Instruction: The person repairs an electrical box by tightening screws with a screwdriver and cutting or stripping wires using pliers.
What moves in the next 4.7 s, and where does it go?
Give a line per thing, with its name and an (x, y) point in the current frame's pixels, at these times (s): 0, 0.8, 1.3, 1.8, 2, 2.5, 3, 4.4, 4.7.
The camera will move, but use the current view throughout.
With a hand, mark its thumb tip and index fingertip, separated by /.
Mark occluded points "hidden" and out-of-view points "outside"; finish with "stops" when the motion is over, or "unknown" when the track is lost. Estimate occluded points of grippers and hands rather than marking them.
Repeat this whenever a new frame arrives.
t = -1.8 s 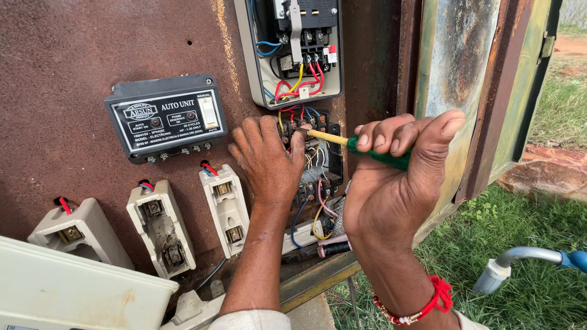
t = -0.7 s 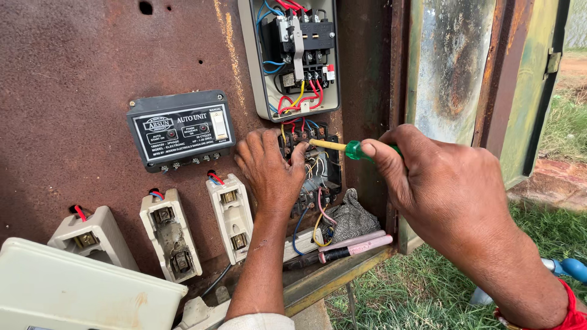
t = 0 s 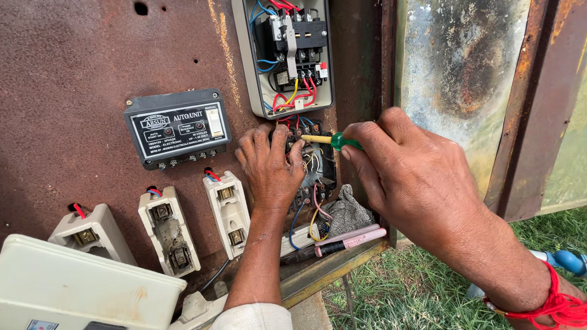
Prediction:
screwdriver with green handle and yellow shaft: (338, 141) (340, 143) (346, 147) (346, 151) (348, 152) (349, 156) (341, 218) (306, 252) (306, 252)
pliers with pink handles: (328, 248) (328, 248) (328, 248) (328, 248) (328, 248) (328, 248) (328, 248) (332, 228) (358, 190)
left hand: (298, 145)/(284, 128) (302, 148)/(282, 129) (286, 153)/(292, 126) (287, 146)/(292, 122) (292, 146)/(294, 126) (288, 129)/(293, 127) (292, 137)/(295, 142) (296, 150)/(317, 130) (298, 147)/(313, 132)
right hand: (351, 158)/(355, 139) (356, 168)/(362, 134) (367, 162)/(372, 147) (376, 178)/(371, 161) (372, 175)/(374, 152) (375, 181)/(375, 161) (362, 211)/(364, 203) (351, 214)/(352, 224) (381, 190)/(347, 203)

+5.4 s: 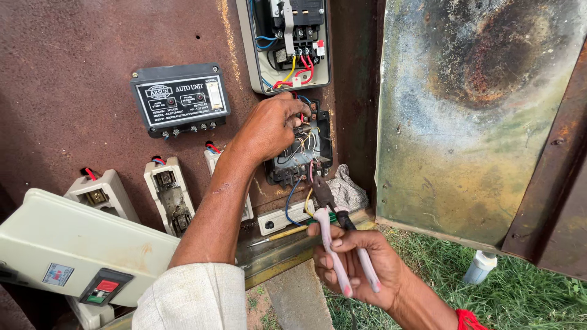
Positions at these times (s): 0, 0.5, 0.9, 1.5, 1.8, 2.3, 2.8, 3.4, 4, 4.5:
pliers with pink handles: (333, 218) (337, 170) (335, 171) (333, 185) (341, 174) (330, 174) (334, 178) (325, 186) (333, 175) (321, 181)
short red wire: (302, 116) (295, 119) (294, 122) (295, 123) stops
left hand: (293, 121)/(309, 114) (294, 126)/(298, 125) (293, 129)/(301, 126) (297, 126)/(299, 125) (297, 123)/(300, 124) (296, 126)/(298, 127) (294, 124)/(296, 124) stops
right hand: (336, 243)/(308, 229) (348, 201)/(347, 167) (348, 198)/(352, 167) (344, 217)/(323, 192) (351, 204)/(359, 166) (341, 205)/(349, 175) (337, 208)/(341, 192) (322, 215)/(323, 190) (345, 204)/(358, 164) (309, 216)/(304, 197)

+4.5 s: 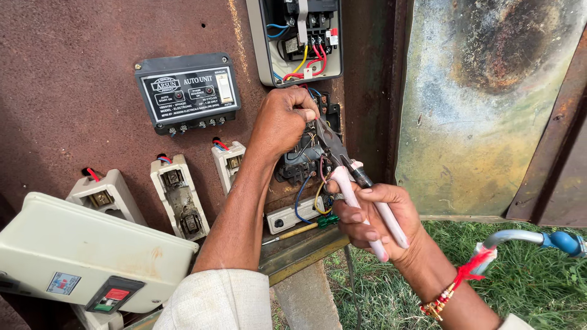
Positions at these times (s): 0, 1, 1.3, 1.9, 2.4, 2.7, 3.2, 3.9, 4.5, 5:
pliers with pink handles: (349, 175) (352, 177) (368, 172) (354, 169) (362, 171) (357, 168) (354, 185) (356, 165) (378, 195) (353, 195)
right hand: (332, 211)/(324, 192) (337, 214)/(326, 196) (361, 207)/(360, 178) (361, 202)/(368, 170) (364, 206)/(371, 168) (365, 198)/(377, 155) (348, 213)/(326, 199) (362, 195)/(372, 158) (373, 215)/(369, 213) (367, 210)/(367, 199)

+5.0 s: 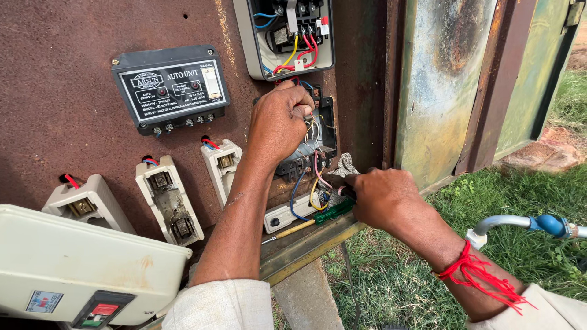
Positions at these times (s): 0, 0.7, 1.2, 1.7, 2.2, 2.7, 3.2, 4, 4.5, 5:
screwdriver with green handle and yellow shaft: (312, 222) (312, 222) (309, 221) (339, 193) (391, 166) (383, 161) (380, 160) (376, 166) (377, 159) (379, 148)
pliers with pink handles: (346, 189) hidden hidden hidden (365, 193) stops
short red wire: (310, 113) (309, 112) (312, 110) (312, 102) (303, 90) (302, 85) stops
left hand: (308, 109)/(309, 109) (306, 108)/(310, 108) (307, 105)/(312, 103) (302, 98)/(309, 91) (296, 96)/(295, 82) (296, 102)/(295, 92) (295, 106)/(297, 95) (295, 107)/(300, 89) (295, 105)/(298, 95) (292, 103)/(291, 98)
right hand: (362, 203)/(361, 192) (337, 208)/(327, 204) (318, 228)/(311, 217) (352, 204)/(353, 184) (383, 179)/(395, 173) (376, 174)/(386, 170) (373, 171)/(382, 167) (369, 178)/(377, 172) (369, 172)/(376, 167) (368, 160)/(373, 164)

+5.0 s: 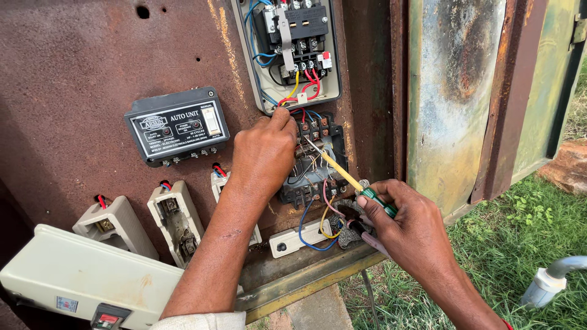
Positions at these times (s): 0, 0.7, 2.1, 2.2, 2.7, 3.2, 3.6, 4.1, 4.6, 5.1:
screwdriver with green handle and yellow shaft: (360, 189) (350, 160) (351, 164) (350, 165) (350, 168) (350, 169) (349, 170) (349, 171) (352, 178) (368, 188)
short red wire: (296, 116) (293, 118) (290, 122) (290, 122) (289, 124) (288, 122) (290, 125) (285, 123) (287, 122) (290, 127)
left hand: (287, 136)/(287, 132) (280, 140)/(287, 117) (278, 134)/(280, 122) (287, 135)/(282, 125) (292, 137)/(288, 141) (296, 127)/(282, 137) (290, 132)/(284, 135) (290, 128)/(287, 137) (289, 128)/(291, 139) (294, 144)/(287, 153)
right hand: (357, 198)/(367, 200) (349, 170)/(364, 166) (349, 176)/(364, 173) (348, 177)/(365, 172) (346, 179)/(365, 176) (348, 180)/(366, 175) (348, 182)/(366, 175) (347, 184)/(366, 174) (352, 192)/(368, 185) (366, 205)/(380, 200)

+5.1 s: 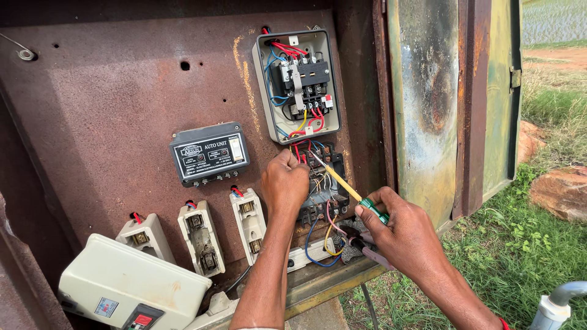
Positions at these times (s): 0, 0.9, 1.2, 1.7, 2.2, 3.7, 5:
screwdriver with green handle and yellow shaft: (361, 201) (373, 213) (375, 213) (373, 222) (335, 259) (316, 265) (316, 265)
pliers with pink handles: (360, 242) (360, 242) (360, 242) (360, 242) hidden hidden (366, 213)
short red wire: (297, 153) (300, 155) (299, 155) (307, 164) (307, 165) (300, 147) (312, 175)
left hand: (301, 166)/(295, 173) (310, 168)/(307, 176) (311, 165)/(307, 174) (301, 153)/(303, 166) (298, 163)/(294, 163) (294, 154)/(300, 146) (309, 174)/(314, 171)
right hand: (359, 210)/(370, 208) (370, 225)/(384, 225) (371, 223)/(386, 224) (369, 231)/(381, 227) (347, 267)/(342, 251) (362, 260)/(371, 236) (364, 248)/(355, 229)

